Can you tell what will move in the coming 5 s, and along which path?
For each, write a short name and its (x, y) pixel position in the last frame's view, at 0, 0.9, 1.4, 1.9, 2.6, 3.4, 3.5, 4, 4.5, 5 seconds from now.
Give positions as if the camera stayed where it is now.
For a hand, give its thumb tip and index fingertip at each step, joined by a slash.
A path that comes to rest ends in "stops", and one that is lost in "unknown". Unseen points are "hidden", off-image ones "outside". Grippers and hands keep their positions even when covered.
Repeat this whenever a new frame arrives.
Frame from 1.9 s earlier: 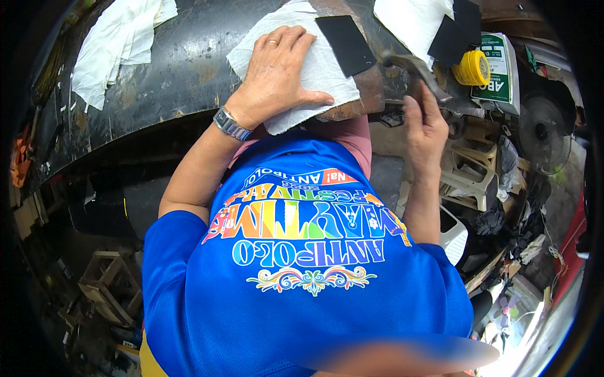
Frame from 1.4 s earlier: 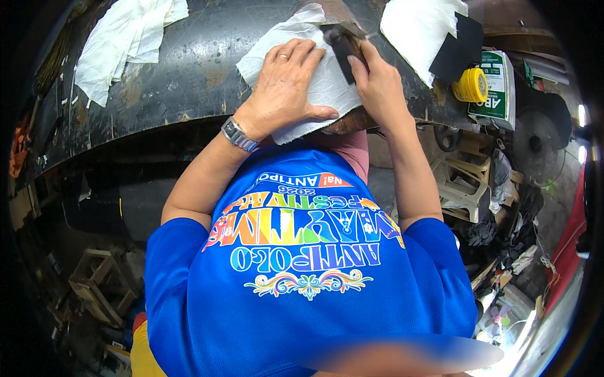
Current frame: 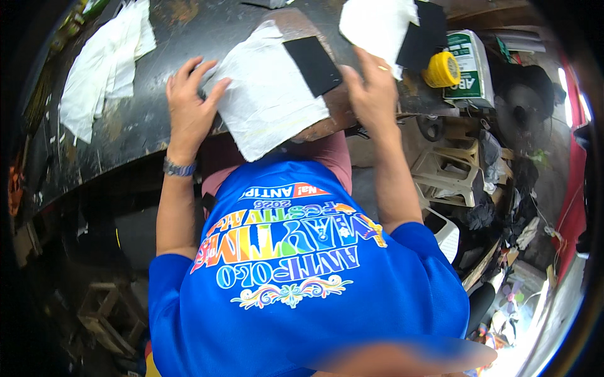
white fabric sheet: (269, 92) (378, 29) (365, 8) stops
black rectangular patch: (312, 65) (417, 48) stops
white fabric sheet: hidden hidden hidden hidden (120, 60) (165, 23) (195, 30) (263, 79) (273, 79) (269, 81)
left hand: (228, 82)/(214, 63) (229, 88)/(221, 74) (240, 81)/(234, 66) (113, 71)/(105, 63) (96, 108)/(91, 111) (195, 52)/(174, 35) (181, 55)/(175, 37) (282, 79)/(280, 54) (269, 70)/(266, 32) (270, 19)/(265, 5)
right hand: (343, 70)/(356, 51) (410, 52)/(437, 46) (275, 10)/outside (173, 30)/(151, 13) (149, 58)/(130, 55) (211, 2)/outside (241, 15)/outside (316, 96)/(296, 73) (266, 8)/outside outside

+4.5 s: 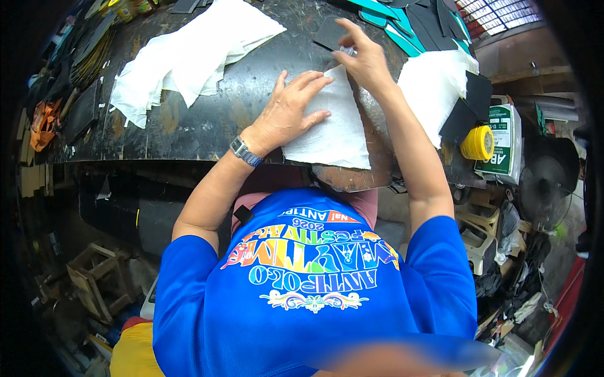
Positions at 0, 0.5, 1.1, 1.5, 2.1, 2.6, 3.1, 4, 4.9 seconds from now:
black rectangular patch: (332, 34) (327, 30) (388, 74) (387, 110) (379, 107) (386, 99) (371, 119) stops
black rectangular patch: hidden hidden hidden hidden (340, 51) (327, 48) (302, 56) stops
left hand: (327, 115)/(332, 78) (336, 64)/(334, 49) (369, 68)/(365, 50) (359, 135)/(350, 82) (352, 76)/(343, 67) (340, 57)/(339, 34) (344, 127)/(345, 111) (344, 126)/(352, 102) (349, 155)/(353, 101)
right hand: (335, 52)/(337, 21) (328, 35)/(330, 16) (395, 96)/(426, 74) (394, 101)/(409, 77) (388, 103)/(404, 71) (395, 93)/(413, 64) (379, 108)/(388, 82) (373, 106)/(379, 84) (367, 119)/(383, 79)

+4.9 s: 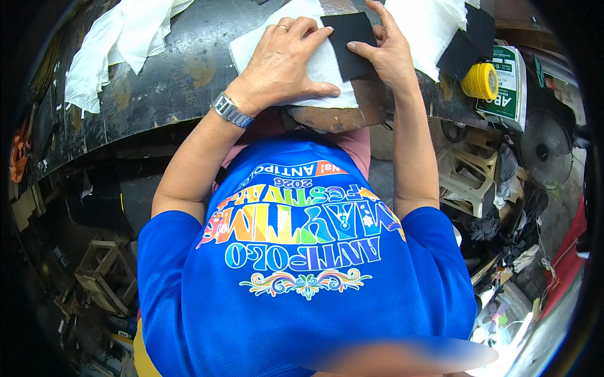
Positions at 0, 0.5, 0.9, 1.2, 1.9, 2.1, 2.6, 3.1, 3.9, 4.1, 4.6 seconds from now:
wooden-handled hammer: hidden hidden (418, 104) (385, 84) (346, 22) (394, 70) (400, 88) (404, 105) hidden hidden hidden
white fabric sheet: (294, 57) (294, 57) (294, 57) (294, 57) (294, 57) (294, 57) (314, 63) (424, 25) (423, 14) stops
black rectangular patch: (350, 45) (350, 46) (350, 46) (350, 46) (350, 46) (350, 46) (360, 49) (455, 58) stops
white fabric sheet: hidden hidden hidden hidden hidden hidden hidden hidden (157, 2) (151, 4) outside
left hand: (333, 90)/(330, 28) (331, 93)/(338, 25) (324, 104)/(332, 80) (325, 105)/(333, 88) (323, 99)/(331, 81) (305, 36)/(301, 19) (320, 19)/(326, 7) (292, 57)/(300, 39) (193, 28)/(187, 15) (157, 41)/(137, 27) (161, 43)/(127, 30)
right hand: (350, 49)/(366, 4) (383, 66)/(409, 32) (415, 125)/(424, 99) (380, 107)/(387, 84) (349, 40)/(356, 17) (388, 85)/(399, 69) (365, 53)/(409, 17) (456, 51)/(485, 47) (232, 10)/outside outside unknown

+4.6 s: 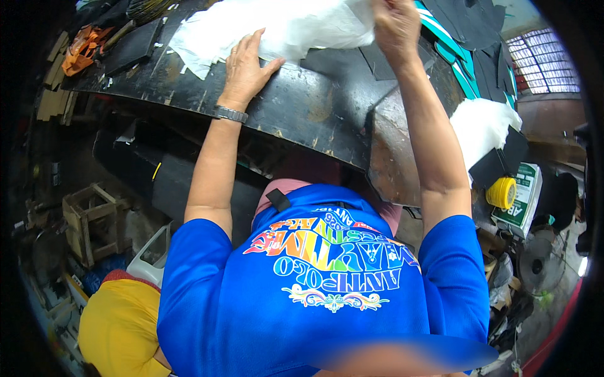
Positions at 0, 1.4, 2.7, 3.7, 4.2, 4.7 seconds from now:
white fabric sheet: (326, 24) (386, 143) (384, 135) stops
black rectangular patch: (379, 62) (379, 62) (431, 152) (426, 154) stops
left hand: (282, 60)/(261, 28) (389, 112)/(393, 99) (397, 167)/(413, 119) (398, 171)/(415, 120) (395, 170)/(415, 130) (392, 173)/(418, 128)
right hand: (378, 3)/outside (403, 106)/(421, 70) (440, 155)/(460, 134) (436, 156)/(451, 136) (429, 155)/(447, 133) (423, 157)/(442, 132)

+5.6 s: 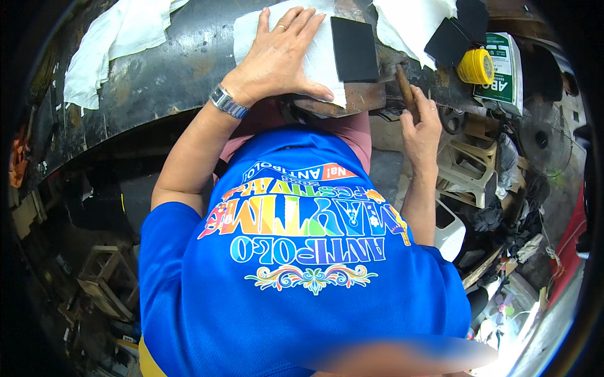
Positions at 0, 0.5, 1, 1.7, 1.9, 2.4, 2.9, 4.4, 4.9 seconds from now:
wooden-handled hammer: (404, 87) (383, 79) (372, 24) (429, 104) stops
white fabric sheet: (288, 52) (288, 52) (288, 52) (292, 44) (299, 40) (410, 12) (418, 6) stops
black rectangular patch: (355, 49) (355, 49) (355, 49) (344, 47) (346, 39) (446, 47) stops
white fabric sheet: hidden hidden hidden hidden hidden hidden (81, 72) (116, 82) (98, 243)
right hand: (407, 113)/(413, 86) (379, 110)/(386, 84) (369, 43)/(379, 23) (361, 45)/(371, 40) (369, 32)/(375, 25) (449, 51)/(470, 52) (266, 11)/outside (143, 36)/(131, 15) (135, 29)/(130, 2)

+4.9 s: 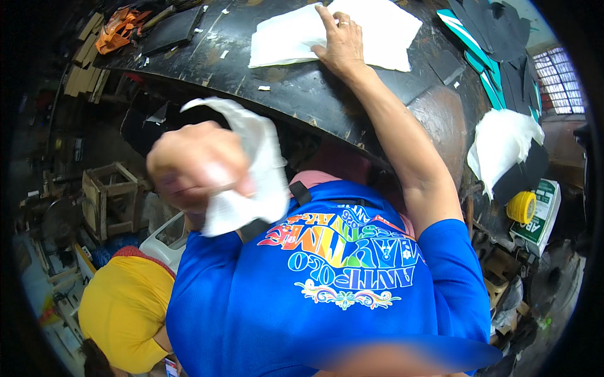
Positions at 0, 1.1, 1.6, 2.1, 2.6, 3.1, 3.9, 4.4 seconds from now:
white fabric sheet: (250, 165) (423, 144) (423, 142) (423, 142) (412, 142) stops
black rectangular patch: (446, 67) (446, 67) (446, 65) (478, 144) (449, 159) stops
left hand: (220, 214)/(212, 171) (433, 100)/(438, 81) (439, 70)/(437, 66) (444, 154)/(454, 129) (423, 172)/(443, 122) (421, 172)/(443, 133) unknown
right hand: (310, 33)/(321, 7) (429, 186)/(462, 158) (418, 156)/(444, 128) (479, 156)/(497, 147) (460, 161)/(476, 143) (457, 159)/(471, 142) (446, 160)/(467, 139) (444, 157)/(471, 136)

